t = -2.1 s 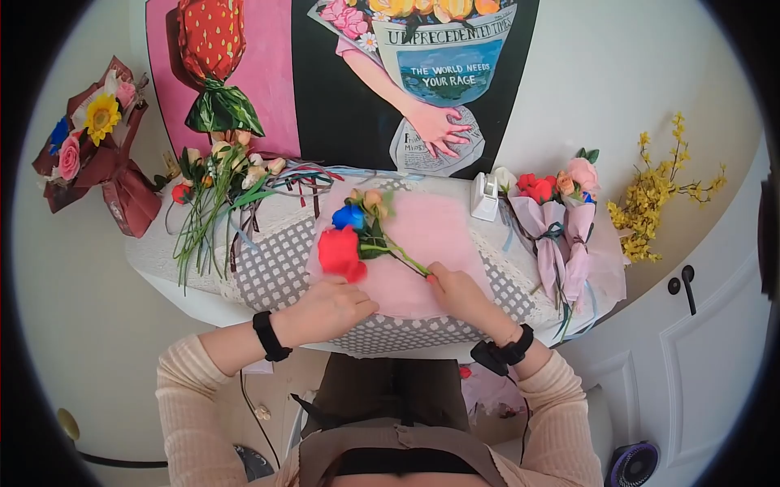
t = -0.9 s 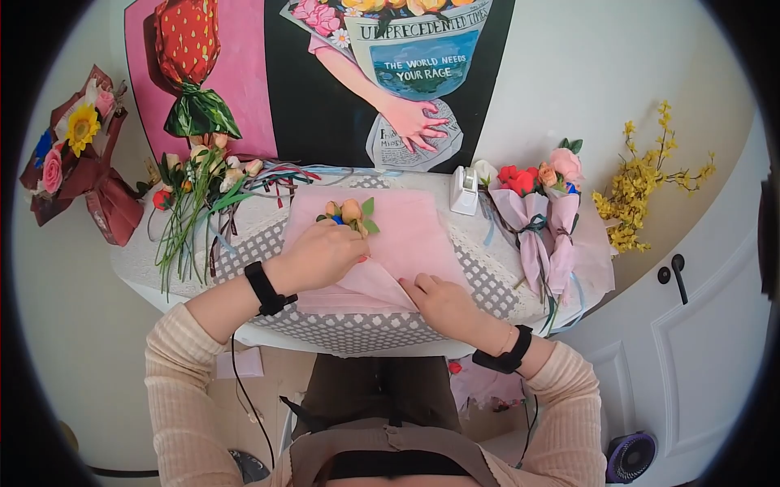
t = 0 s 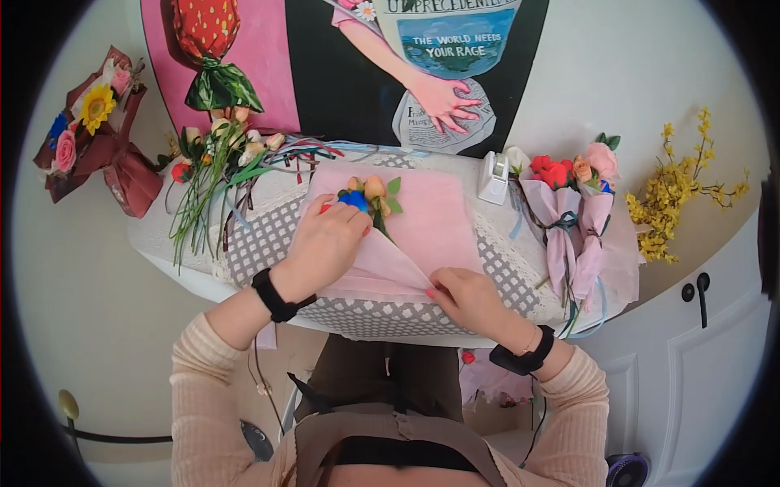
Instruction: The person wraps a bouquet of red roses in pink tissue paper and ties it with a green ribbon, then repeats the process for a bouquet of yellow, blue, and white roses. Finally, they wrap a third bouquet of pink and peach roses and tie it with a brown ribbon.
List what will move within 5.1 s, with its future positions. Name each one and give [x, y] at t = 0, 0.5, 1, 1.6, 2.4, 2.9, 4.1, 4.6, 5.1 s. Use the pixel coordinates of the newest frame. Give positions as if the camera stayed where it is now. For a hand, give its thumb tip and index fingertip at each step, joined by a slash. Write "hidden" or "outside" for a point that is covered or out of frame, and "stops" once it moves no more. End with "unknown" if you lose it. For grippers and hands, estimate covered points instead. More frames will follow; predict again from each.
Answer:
bunch of red, blue and peach roses: [369, 214] [368, 212] [365, 215] [361, 207] [362, 190] [366, 180] [388, 170] [393, 169] [395, 169]
pink tissue paper sheet: [392, 241] [396, 229] [394, 233] [387, 233] [392, 218] [396, 206] [395, 199] [396, 195] [403, 192]
left hand: [356, 235]/[364, 230] [424, 321]/[433, 274] [413, 296]/[424, 270] [403, 283]/[415, 273] [411, 254]/[424, 253] [421, 252]/[427, 248] [405, 246]/[413, 242] [413, 244]/[421, 240] [418, 236]/[423, 234]
right hand: [438, 291]/[439, 286] [436, 287]/[440, 282] [443, 294]/[448, 286] [446, 296]/[449, 288] [462, 296]/[458, 281] [454, 289]/[457, 282] [462, 274]/[460, 270] [460, 278]/[461, 269] [457, 272]/[461, 264]

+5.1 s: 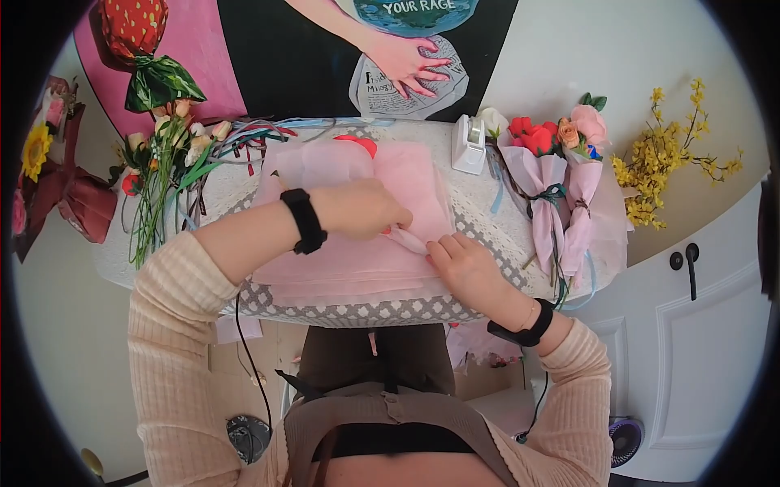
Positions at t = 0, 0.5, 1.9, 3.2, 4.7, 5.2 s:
bunch of red, blue and peach roses: [353, 151] [342, 154] [322, 168] [332, 149] [387, 122] [387, 75]
pink tissue paper sheet: [366, 177] [373, 184] [380, 172] [404, 168] [418, 163] [427, 132]
left hand: [387, 227]/[393, 224] [388, 231]/[405, 210] [397, 219]/[415, 203] [385, 187]/[394, 181] [425, 181]/[427, 189] [440, 129]/[445, 125]
right hand: [436, 263]/[440, 254] [438, 258]/[436, 246] [454, 244]/[454, 238] [456, 235]/[456, 230] [456, 227]/[456, 214] [453, 223]/[455, 206]

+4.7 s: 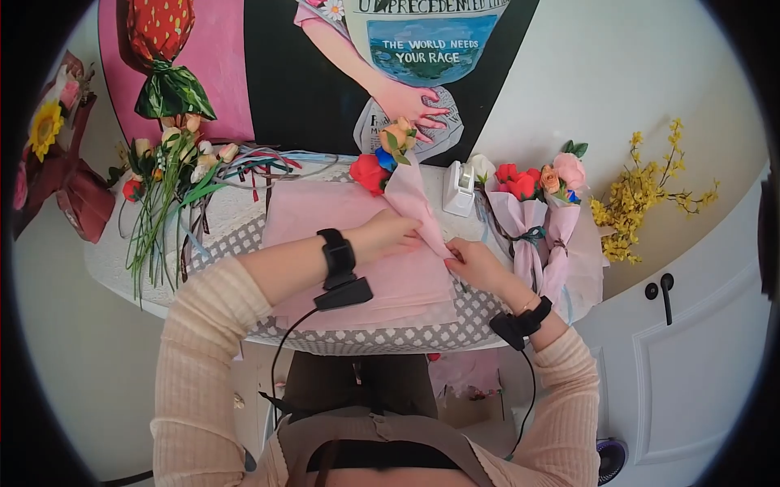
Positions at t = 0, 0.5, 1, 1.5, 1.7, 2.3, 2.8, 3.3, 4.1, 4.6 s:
bunch of red, blue and peach roses: [390, 166] [398, 125] [377, 124] [327, 155] [316, 173] [317, 199] [379, 188] [394, 181] [371, 176] [191, 173]
pink tissue paper sheet: [416, 205] [429, 179] [393, 216] [358, 251] [349, 260] [346, 274] [390, 269] [398, 262] [383, 258] [231, 245]
left hand: [421, 222]/[421, 228] [441, 178]/[444, 173] [381, 156]/[415, 153] [314, 188]/[372, 194] [311, 203]/[362, 213] [346, 213]/[356, 222] [356, 219]/[381, 213] [404, 313]/[412, 313] [375, 315]/[386, 339] [259, 304]/[280, 328]
right hand: [446, 264]/[446, 252] [446, 260]/[449, 245] [391, 300]/[379, 287] [385, 320]/[367, 348] [381, 325]/[373, 354] [368, 329]/[365, 353] [389, 322]/[380, 344] [393, 324]/[387, 346] [367, 328]/[367, 347] [496, 309]/[481, 302]

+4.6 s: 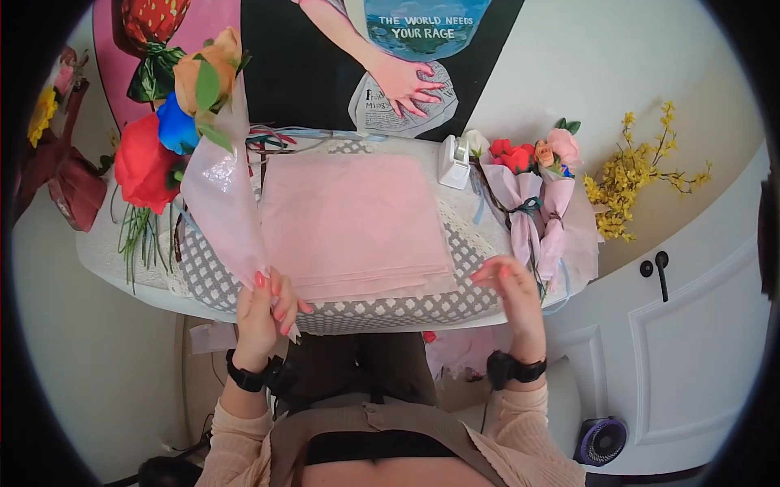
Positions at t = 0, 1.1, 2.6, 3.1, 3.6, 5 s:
bunch of red, blue and peach roses: [189, 136] [358, 185] [298, 100] [398, 155] [394, 149] [405, 150]
pink tissue paper sheet: [228, 209] [325, 273] [318, 185] [391, 207] [393, 215] [399, 220]
thin grey ribbon: hidden hidden [403, 219] [416, 224] [331, 185] [364, 165]
left hand: [257, 270]/[278, 296] [305, 330]/[313, 342] [325, 229]/[335, 258] [395, 225]/[396, 240] [398, 223]/[400, 239] [357, 125]/[357, 116]
right hand: [498, 273]/[482, 267] [232, 158]/[230, 152] [450, 167]/[447, 170] [466, 184]/[461, 185] [346, 175]/[344, 180] [360, 168]/[353, 178]

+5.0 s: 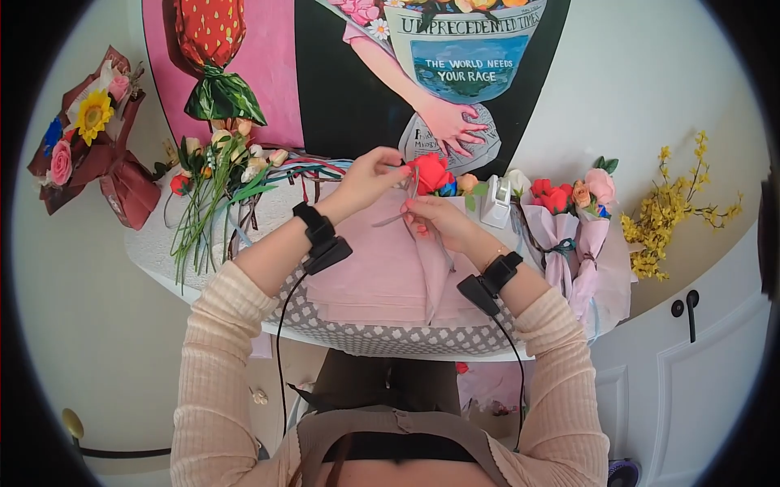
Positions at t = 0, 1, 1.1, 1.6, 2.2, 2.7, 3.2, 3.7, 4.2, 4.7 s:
bunch of red, blue and peach roses: [444, 191] [444, 191] [444, 191] [449, 191] [439, 185] [440, 185] [429, 195] [428, 193] [426, 203] [425, 203]
pink tissue paper sheet: [435, 253] [435, 253] [435, 253] [436, 242] [419, 232] [418, 232] [415, 249] [410, 235] [417, 256] [414, 257]
thin grey ribbon: [411, 205] [411, 224] [410, 226] [420, 213] [415, 236] [417, 236] [417, 254] [411, 233] [416, 256] [407, 259]
left hand: [405, 167]/[405, 158] [403, 213]/[410, 214] [408, 221]/[414, 225] [382, 204]/[381, 208] [321, 231]/[321, 221] [396, 233]/[393, 230] [382, 254]/[370, 258] [393, 229]/[378, 230] [412, 265]/[390, 266] [397, 265]/[389, 262]
right hand: [407, 207]/[400, 215] [418, 228]/[418, 221] [416, 219]/[416, 208] [432, 201]/[429, 202] [495, 246]/[491, 245] [452, 246]/[454, 241] [475, 258]/[475, 262] [439, 251]/[422, 239] [418, 264]/[408, 258] [417, 262]/[415, 256]

